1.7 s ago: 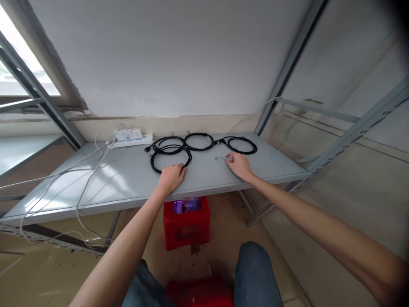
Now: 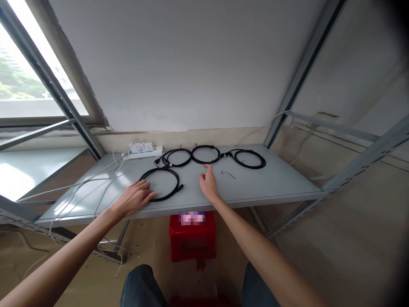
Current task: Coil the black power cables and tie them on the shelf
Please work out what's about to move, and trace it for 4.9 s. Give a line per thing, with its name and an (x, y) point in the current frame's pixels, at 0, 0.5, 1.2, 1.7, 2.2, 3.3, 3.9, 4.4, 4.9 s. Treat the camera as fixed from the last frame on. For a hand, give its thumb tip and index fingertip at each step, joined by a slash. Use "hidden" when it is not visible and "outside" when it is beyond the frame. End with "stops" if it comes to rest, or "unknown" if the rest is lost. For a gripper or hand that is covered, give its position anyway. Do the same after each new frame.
coiled black power cable: (159, 184) (158, 185) (165, 181) (172, 180) (170, 176) stops
left hand: (157, 193)/(149, 200) (185, 185)/(178, 185) (180, 184)/(173, 192) (170, 200)/(162, 200) (156, 180)/(153, 183) (180, 187)/(180, 187) (181, 187)/(182, 183) stops
right hand: (202, 176)/(202, 167) (202, 176)/(202, 168) (202, 176)/(204, 164) (193, 176)/(192, 164) (190, 181)/(187, 172) (184, 184)/(183, 187) (186, 184)/(184, 184) (181, 180)/(182, 183) (181, 177)/(182, 185)

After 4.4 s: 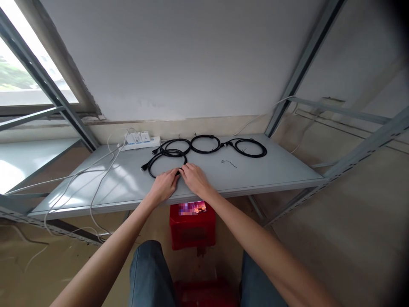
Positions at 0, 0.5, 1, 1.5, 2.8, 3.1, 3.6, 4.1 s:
right hand: (180, 170)/(181, 173) (179, 167)/(181, 175) (184, 171)/(183, 172) (190, 171)/(183, 171) (186, 171)/(185, 172) (183, 171)/(183, 173) (181, 172)/(182, 175) (179, 170)/(182, 174)

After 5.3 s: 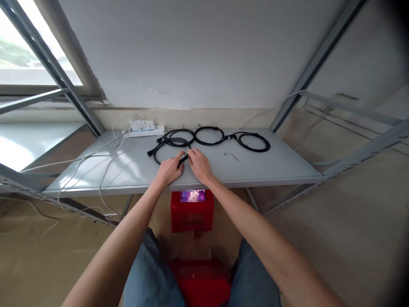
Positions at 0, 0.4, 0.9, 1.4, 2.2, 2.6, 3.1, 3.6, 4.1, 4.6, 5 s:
coiled black power cable: (172, 153) (172, 153) (173, 153) (173, 153) (174, 153) (175, 154) (175, 154) (173, 153) (159, 156) (155, 157) (142, 157)
black twist tie: (188, 154) (188, 155) (189, 156) (187, 158) (188, 158) (190, 158) (199, 152) (219, 154) (237, 154) (233, 154) (233, 154)
left hand: (182, 164)/(184, 154) (183, 163)/(184, 157) (185, 162)/(184, 160) (187, 162)/(184, 161) (188, 163)/(185, 163) (187, 164)/(184, 163) (187, 164)/(183, 164) (186, 163)/(182, 163) (178, 160)/(174, 162) (169, 164)/(170, 161) (164, 159)/(162, 147)
right hand: (192, 159)/(187, 158) (192, 158)/(187, 159) (193, 159)/(188, 159) (193, 160)/(186, 160) (191, 157)/(188, 160) (193, 156)/(189, 158) (201, 151)/(200, 153) (219, 154)/(218, 157) (240, 154)/(237, 154) (242, 149)/(238, 148) (246, 153)/(241, 149)

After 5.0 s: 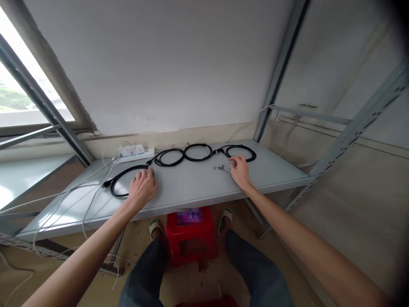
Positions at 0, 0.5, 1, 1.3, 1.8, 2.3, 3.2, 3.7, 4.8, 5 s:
coiled black power cable: (169, 157) (170, 158) (168, 157) (161, 147) (159, 168) (162, 168) (163, 167) (163, 166) (167, 166) (167, 166)
left hand: (154, 180)/(152, 168) (184, 164)/(182, 160) (177, 160)/(178, 156) (168, 158)/(173, 153) (174, 168)/(173, 159) (177, 181)/(175, 169) (174, 173)/(173, 172) stops
right hand: (234, 164)/(228, 161) (233, 165)/(226, 160) (232, 165)/(225, 162) (232, 166)/(226, 162) (231, 166)/(225, 164) (232, 166)/(226, 161) (235, 165)/(230, 157) (187, 180)/(176, 169) (178, 173)/(177, 175) (179, 174)/(178, 175)

